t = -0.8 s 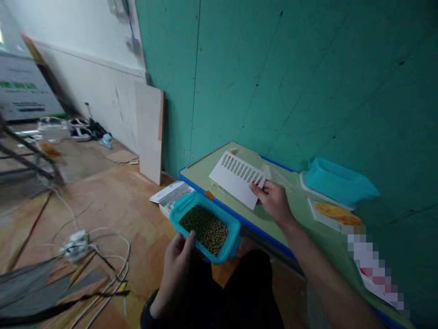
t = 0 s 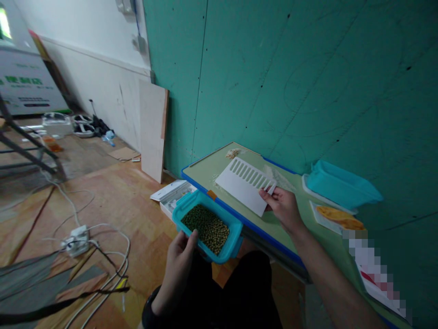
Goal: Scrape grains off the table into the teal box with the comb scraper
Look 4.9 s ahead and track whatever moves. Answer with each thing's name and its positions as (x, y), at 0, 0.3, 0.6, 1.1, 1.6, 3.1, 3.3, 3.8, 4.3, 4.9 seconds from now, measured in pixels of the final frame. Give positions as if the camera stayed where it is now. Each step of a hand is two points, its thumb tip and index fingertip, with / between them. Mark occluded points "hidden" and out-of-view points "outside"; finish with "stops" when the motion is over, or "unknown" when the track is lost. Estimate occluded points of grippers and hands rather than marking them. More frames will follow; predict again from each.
white slotted comb scraper: (245, 186) (238, 181) (234, 180) (236, 179) (232, 181) (248, 177) (243, 178) (238, 182) (234, 185) (234, 189)
left hand: (198, 232)/(195, 242) (194, 231)/(195, 231) (193, 230)/(194, 235) (193, 230)/(194, 232) (194, 231)/(193, 236) (201, 234)/(201, 240) (200, 234)/(201, 234) (200, 233)/(201, 233) (200, 234)/(201, 237) (203, 233)/(201, 244)
right hand: (259, 190)/(258, 193) (250, 186)/(250, 189) (246, 185)/(245, 187) (247, 184)/(248, 187) (245, 185)/(244, 187) (260, 180)/(261, 182) (255, 182)/(256, 184) (251, 186)/(252, 187) (249, 188)/(249, 190) (249, 193)/(249, 194)

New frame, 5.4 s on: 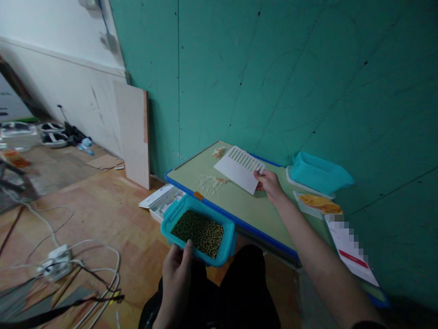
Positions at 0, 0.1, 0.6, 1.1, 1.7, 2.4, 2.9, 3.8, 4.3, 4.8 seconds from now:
white slotted comb scraper: (240, 169) (238, 166) (228, 166) (228, 167) (225, 170) (223, 172) (223, 169) (222, 172) (221, 174) (219, 177)
right hand: (251, 171)/(253, 174) (249, 167)/(251, 171) (239, 166)/(241, 170) (239, 167)/(241, 170) (238, 169)/(239, 172) (235, 170)/(238, 174) (236, 169)/(237, 172) (234, 171)/(237, 174) (234, 173)/(235, 176) (232, 175)/(234, 178)

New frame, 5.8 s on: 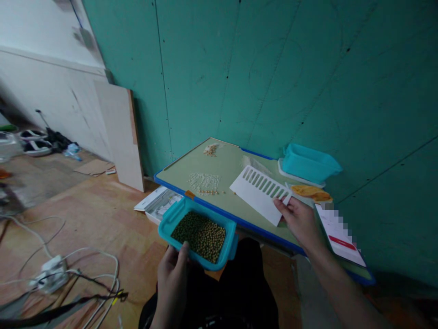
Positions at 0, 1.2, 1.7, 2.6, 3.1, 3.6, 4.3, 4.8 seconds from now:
white slotted comb scraper: (260, 194) (245, 196) (242, 198) (228, 197) (232, 185) (213, 190) (223, 170) (218, 168)
right hand: (274, 199)/(272, 202) (259, 204)/(258, 206) (257, 207)/(255, 207) (244, 205)/(244, 208) (246, 194)/(245, 195) (230, 196)/(228, 197) (237, 176)/(238, 178) (230, 169)/(234, 171)

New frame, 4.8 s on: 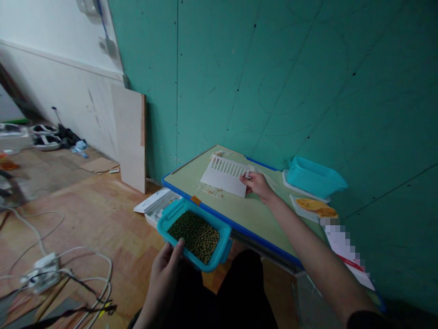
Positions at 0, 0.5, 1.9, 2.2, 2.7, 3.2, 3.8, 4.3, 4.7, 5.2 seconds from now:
white slotted comb scraper: (225, 175) (220, 180) (217, 189) (218, 191) (213, 199) (195, 205) (190, 188) (227, 177) (247, 168) (236, 180)
left hand: (185, 242)/(187, 242) (184, 242)/(186, 242) (188, 244)/(190, 246) (190, 244)/(192, 247) (191, 243)/(192, 249) (191, 243)/(191, 247) (190, 244)/(187, 250) (190, 245)/(189, 242) stops
right hand: (237, 177)/(240, 179) (234, 179)/(235, 181) (231, 189)/(233, 191) (232, 194)/(233, 195) (228, 212)/(226, 213) (221, 221)/(210, 216) (202, 206)/(201, 199) (236, 192)/(233, 191) (258, 184)/(254, 184) (252, 198)/(249, 198)

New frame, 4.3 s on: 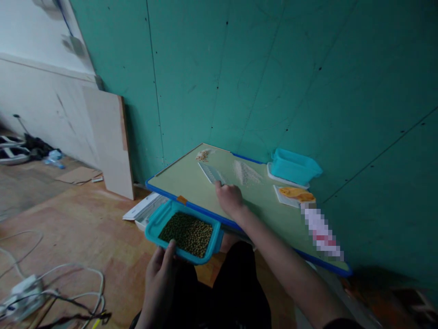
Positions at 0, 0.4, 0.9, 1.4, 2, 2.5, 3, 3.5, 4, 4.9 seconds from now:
teal plastic box with beans: (184, 232) (184, 233) (183, 233) (183, 233) (183, 236) (181, 234) (181, 239) stops
white slotted comb scraper: (211, 175) (232, 164) (221, 177) (232, 173) (218, 152) (206, 148) stops
left hand: (177, 244)/(177, 242) (177, 242)/(176, 239) (177, 244)/(177, 242) (175, 242)/(175, 248) (174, 242)/(174, 263) (174, 245)/(171, 272) (168, 248)/(161, 273) stops
right hand: (221, 188)/(219, 187) (242, 179)/(240, 179) (236, 192)/(234, 193) (244, 187)/(243, 189) (226, 157)/(227, 161) (216, 150)/(218, 153) stops

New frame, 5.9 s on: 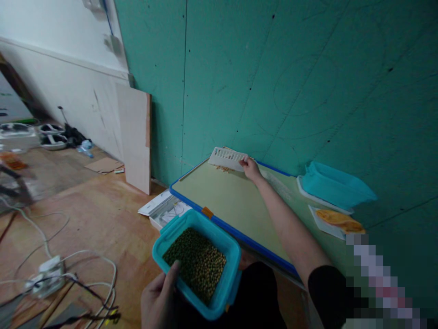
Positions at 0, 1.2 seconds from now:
teal plastic box with beans: (197, 263) (208, 271)
white slotted comb scraper: (228, 159) (230, 170)
left hand: (179, 263)/(176, 289) (191, 267)/(186, 298)
right hand: (239, 161)/(240, 162) (242, 172)/(244, 175)

